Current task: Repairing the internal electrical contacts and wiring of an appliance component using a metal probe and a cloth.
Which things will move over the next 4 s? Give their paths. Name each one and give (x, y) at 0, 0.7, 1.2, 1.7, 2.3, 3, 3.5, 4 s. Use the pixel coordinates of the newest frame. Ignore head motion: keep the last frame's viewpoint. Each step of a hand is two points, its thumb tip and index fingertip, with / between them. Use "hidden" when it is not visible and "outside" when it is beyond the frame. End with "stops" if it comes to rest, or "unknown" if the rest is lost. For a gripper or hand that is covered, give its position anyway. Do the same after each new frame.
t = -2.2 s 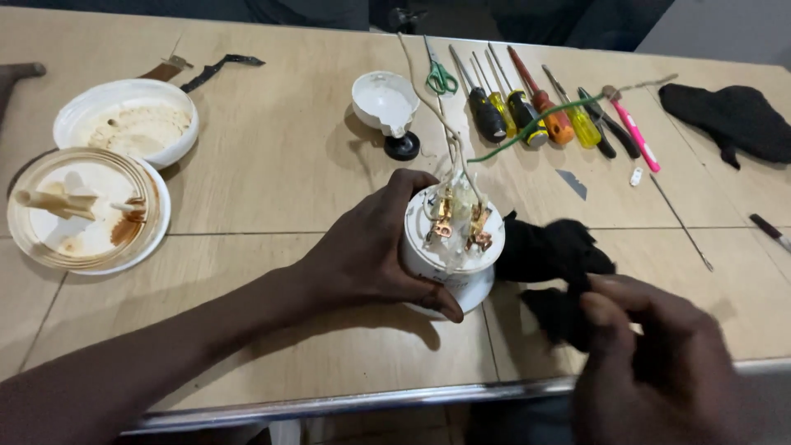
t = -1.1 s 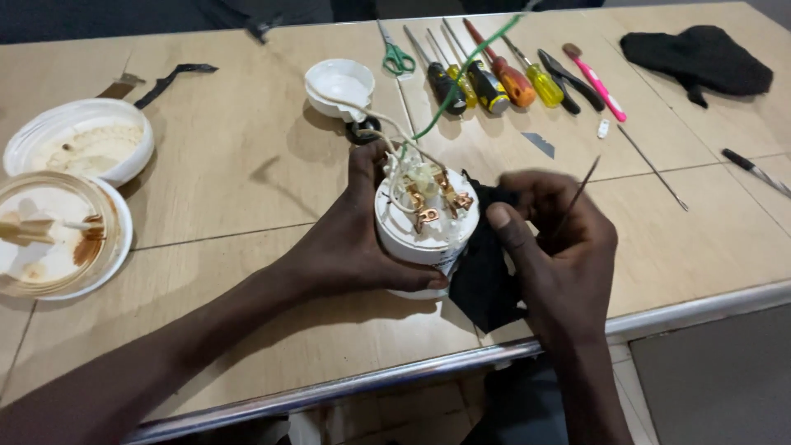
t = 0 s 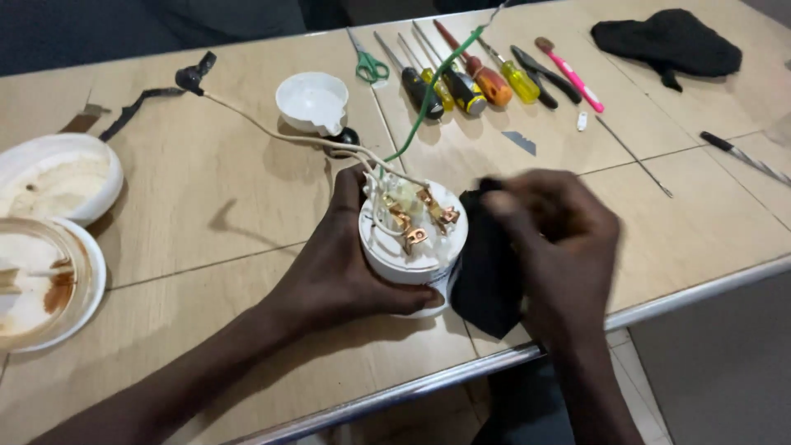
white cylindrical appliance component with copper contacts and wires: (413, 237) (408, 234) (409, 237) (407, 238) (404, 236) (396, 225) stops
ragged black cloth: (487, 269) (478, 282) (478, 282) (478, 282) (471, 284) (460, 279) (469, 282) (463, 282)
thin metal probe: hidden (708, 257) (533, 318) (525, 291) (511, 299) (472, 238) (495, 241) (489, 253)
left hand: (435, 301)/(385, 181) (420, 303)/(382, 158) (417, 304)/(389, 158) (417, 307)/(381, 158) (418, 307)/(384, 167) (418, 282)/(378, 160) (409, 296)/(384, 166) (403, 292)/(384, 164)
right hand: (491, 199)/(507, 191) (685, 285)/(636, 307) (548, 323)/(534, 305) (559, 327)/(534, 295) (530, 315)/(514, 291) (512, 292)/(480, 244) (515, 251)/(495, 233) (499, 272)/(480, 250)

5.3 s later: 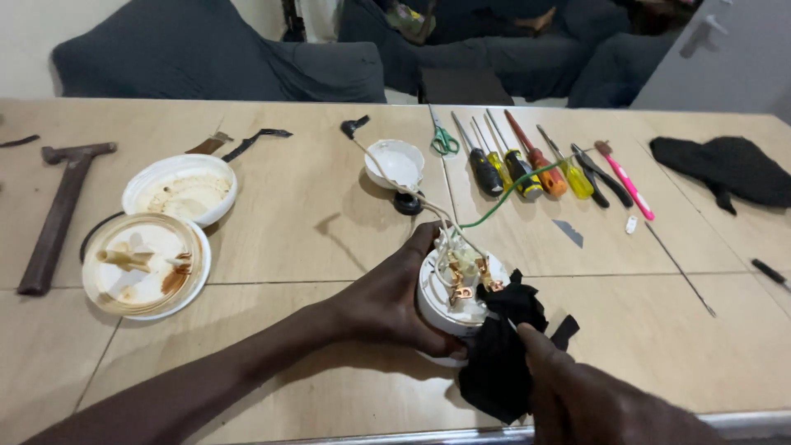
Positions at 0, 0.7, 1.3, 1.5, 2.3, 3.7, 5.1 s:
thin metal probe: (507, 321) (499, 314) (552, 321) (589, 317) (563, 381) hidden (552, 304)
left hand: (461, 354)/(461, 240) (461, 353)/(462, 234) (463, 353)/(463, 244) (463, 352)/(463, 235) (460, 350)/(459, 238) (469, 349)/(460, 237) (475, 343)/(451, 239)
right hand: (553, 390)/(527, 333) (539, 377)/(520, 317) (565, 325)/(527, 312) (584, 324)/(554, 309) (530, 354)/(521, 349) (576, 364)/(570, 329) (507, 291)/(520, 303)

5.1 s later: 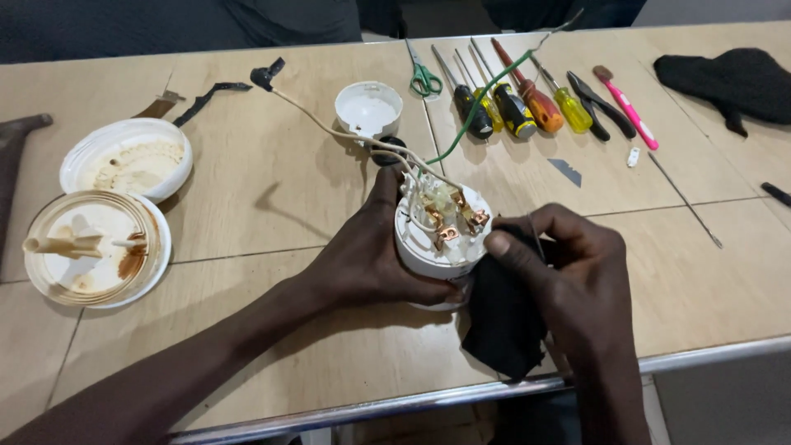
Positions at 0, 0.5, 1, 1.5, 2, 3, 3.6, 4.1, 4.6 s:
ragged black cloth: (504, 307) (505, 308) (499, 309) (503, 302) (499, 309) (503, 304) (518, 297) (523, 310) (519, 300)
thin metal probe: (541, 247) (547, 229) (548, 244) (553, 246) (581, 273) (584, 259) (564, 237) hidden hidden
left hand: (459, 297)/(426, 185) (462, 298)/(396, 181) (449, 286)/(406, 181) (450, 291)/(409, 185) (452, 292)/(413, 190) (459, 299)/(430, 209) (456, 297)/(418, 210) (452, 293)/(413, 204) (449, 288)/(397, 193)
right hand: (491, 237)/(506, 250) (526, 231)/(516, 222) (510, 239)/(511, 224) (512, 242)/(504, 230) (499, 250)/(501, 249) (516, 249)/(514, 248) (527, 252)/(519, 246) (517, 273)/(510, 264) (543, 263)/(535, 257)

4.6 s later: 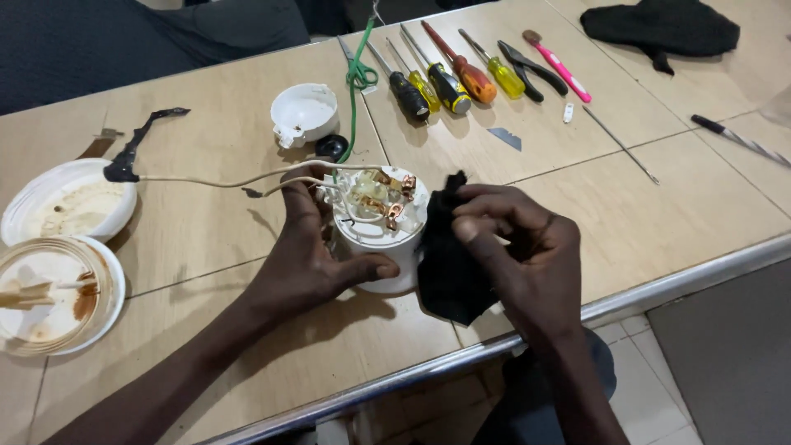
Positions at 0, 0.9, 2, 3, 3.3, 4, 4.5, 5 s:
white cylindrical appliance component with copper contacts and wires: (381, 220) (407, 235) (407, 235) (418, 208) (420, 202) (421, 220) stops
ragged black cloth: (454, 260) (490, 244) (484, 254) (526, 228) (466, 233) (465, 233) (459, 236) (454, 234)
thin metal probe: hidden (638, 246) (566, 239) (613, 179) (555, 197) (541, 212) (540, 210) (538, 201)
left hand: (392, 262)/(331, 181) (501, 294)/(474, 257) (472, 275)/(464, 271) (511, 204)/(510, 157) (451, 212)/(438, 177) (441, 215)/(436, 185) stops
right hand: (468, 221)/(463, 217) (613, 210)/(576, 213) (547, 218)/(519, 221) (552, 178)/(576, 177) (499, 192)/(512, 199) (484, 202)/(502, 206) (481, 201)/(501, 204) (478, 189)/(500, 197)

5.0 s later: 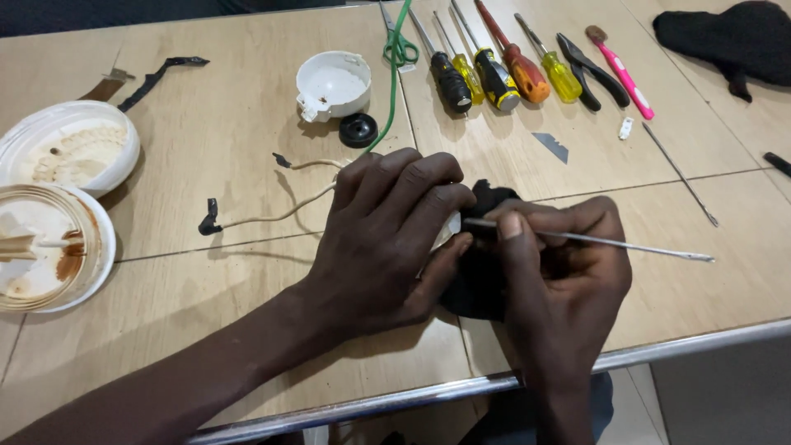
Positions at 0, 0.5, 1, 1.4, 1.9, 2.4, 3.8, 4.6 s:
thin metal probe: (588, 240) (585, 237) (584, 238) (583, 236) (588, 242) (588, 207) (573, 257) (584, 231)
left hand: (468, 232)/(464, 196) (467, 233)/(463, 197) (467, 235)/(462, 199) (469, 234)/(463, 199) (469, 236)/(465, 196) (468, 240)/(461, 190) (487, 322)/(455, 188) (492, 324)/(452, 184)
right hand: (517, 212)/(540, 226) (515, 217)/(537, 230) (511, 215)/(533, 226) (512, 215)/(533, 225) (514, 214)/(543, 230) (516, 194)/(538, 209) (493, 234)/(526, 251) (514, 213)/(537, 226)

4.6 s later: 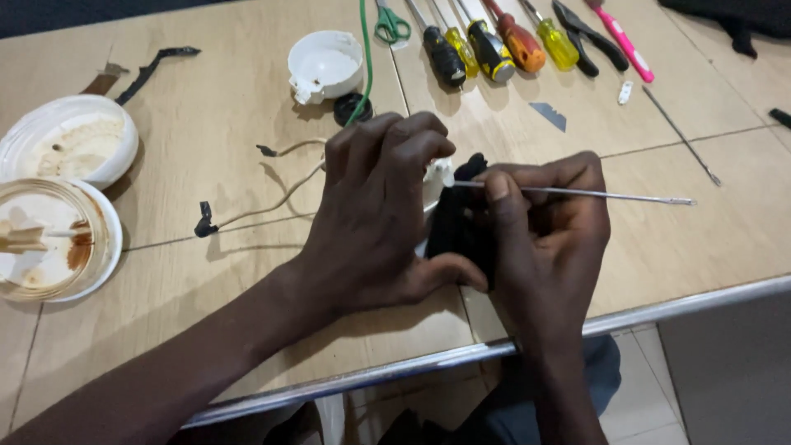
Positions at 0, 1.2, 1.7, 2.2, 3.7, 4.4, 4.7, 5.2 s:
white cylindrical appliance component with copper contacts and wires: (435, 188) (430, 214) (404, 195) (405, 215) (383, 193) (388, 193) (377, 197) (371, 205)
ragged black cloth: (461, 226) (475, 225) (464, 264) (463, 262) (451, 243) (446, 252) (444, 250) (437, 249)
thin metal probe: (572, 193) (571, 185) (561, 231) (536, 220) (546, 223) (553, 222) (567, 232) (539, 239)
left hand: (484, 288)/(441, 155) (484, 272)/(444, 170) (442, 222)/(443, 195) (434, 219)/(424, 200) (408, 242)/(332, 137) (423, 242)/(342, 134) (403, 241)/(338, 135) (397, 262)/(344, 122)
right hand: (502, 180)/(526, 191) (504, 168)/(527, 183) (488, 197)/(523, 207) (493, 198)/(520, 211) (475, 208)/(502, 219) (474, 207)/(500, 216) (494, 214)/(517, 228) (454, 220)/(488, 231)

